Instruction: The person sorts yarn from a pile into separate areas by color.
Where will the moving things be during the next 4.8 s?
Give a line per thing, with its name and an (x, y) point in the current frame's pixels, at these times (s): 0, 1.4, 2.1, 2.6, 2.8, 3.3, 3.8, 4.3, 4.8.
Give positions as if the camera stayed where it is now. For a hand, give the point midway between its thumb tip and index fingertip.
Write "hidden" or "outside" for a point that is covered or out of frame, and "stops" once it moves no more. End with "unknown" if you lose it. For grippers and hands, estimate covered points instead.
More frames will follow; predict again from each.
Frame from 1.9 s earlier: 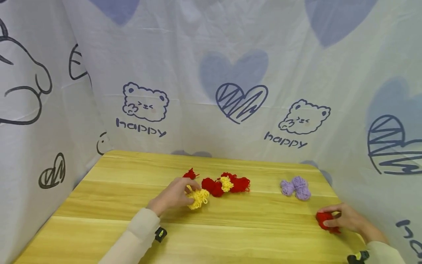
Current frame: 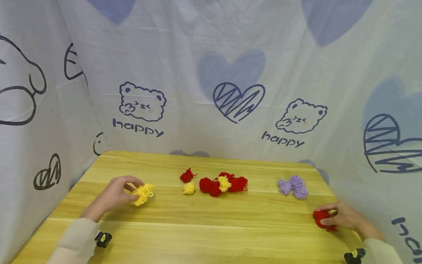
large yellow yarn bundle: (142, 194) (106, 198) stops
left hand: (144, 189) (110, 192) (109, 191) (113, 185) (120, 182) (139, 178) (163, 180) (178, 181) (188, 183)

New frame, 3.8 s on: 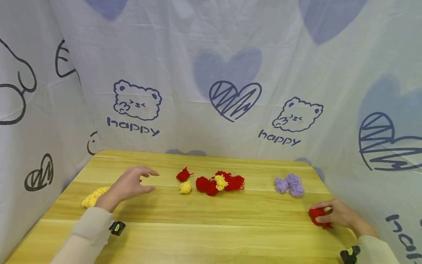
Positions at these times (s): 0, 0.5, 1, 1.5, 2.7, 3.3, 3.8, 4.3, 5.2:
small yellow yarn ball: (185, 188) (185, 188) (185, 188) (186, 187) (184, 194) (166, 194) (152, 195) (140, 196) (117, 198)
left hand: (159, 179) (174, 181) (184, 182) (187, 185) (186, 190) (169, 191) (156, 191) (145, 193) (122, 196)

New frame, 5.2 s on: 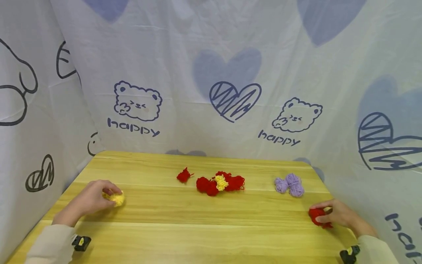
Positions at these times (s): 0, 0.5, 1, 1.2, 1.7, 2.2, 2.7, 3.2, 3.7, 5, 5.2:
right hand: (305, 209) (306, 210) (306, 210) (307, 210) (307, 210) (307, 209) (306, 207) (297, 194) (271, 183) (239, 177) (237, 177)

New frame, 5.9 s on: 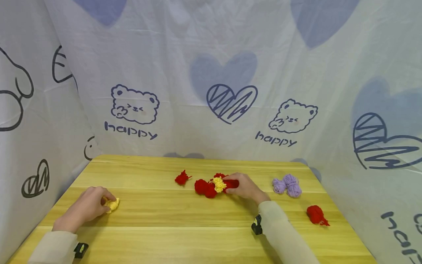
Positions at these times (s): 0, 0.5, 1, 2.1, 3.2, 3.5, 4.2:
large red yarn bundle: (229, 183) (229, 183) (230, 179) (237, 172) (245, 179) (249, 181) (258, 185)
right hand: (223, 182) (222, 182) (227, 178) (234, 172) (242, 179) (246, 181) (255, 185)

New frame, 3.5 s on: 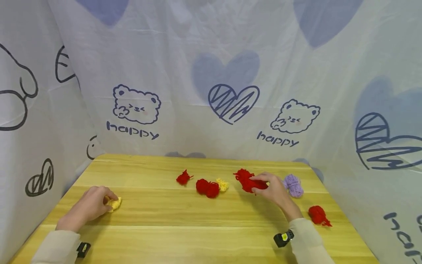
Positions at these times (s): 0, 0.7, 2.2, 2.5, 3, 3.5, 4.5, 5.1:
large red yarn bundle: (251, 181) (260, 185) (274, 192) (279, 195) (287, 200) (294, 204) (302, 212) (306, 216)
right hand: (248, 182) (257, 185) (269, 192) (273, 195) (280, 200) (286, 205) (294, 211) (298, 213)

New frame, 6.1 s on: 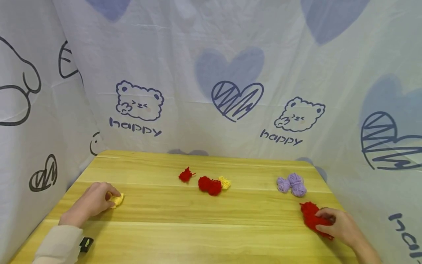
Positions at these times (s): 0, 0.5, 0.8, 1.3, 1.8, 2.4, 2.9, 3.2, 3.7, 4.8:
right hand: (308, 216) (310, 218) (310, 218) (309, 218) (303, 206) (263, 188) (245, 184) (238, 184) (226, 183) (209, 186)

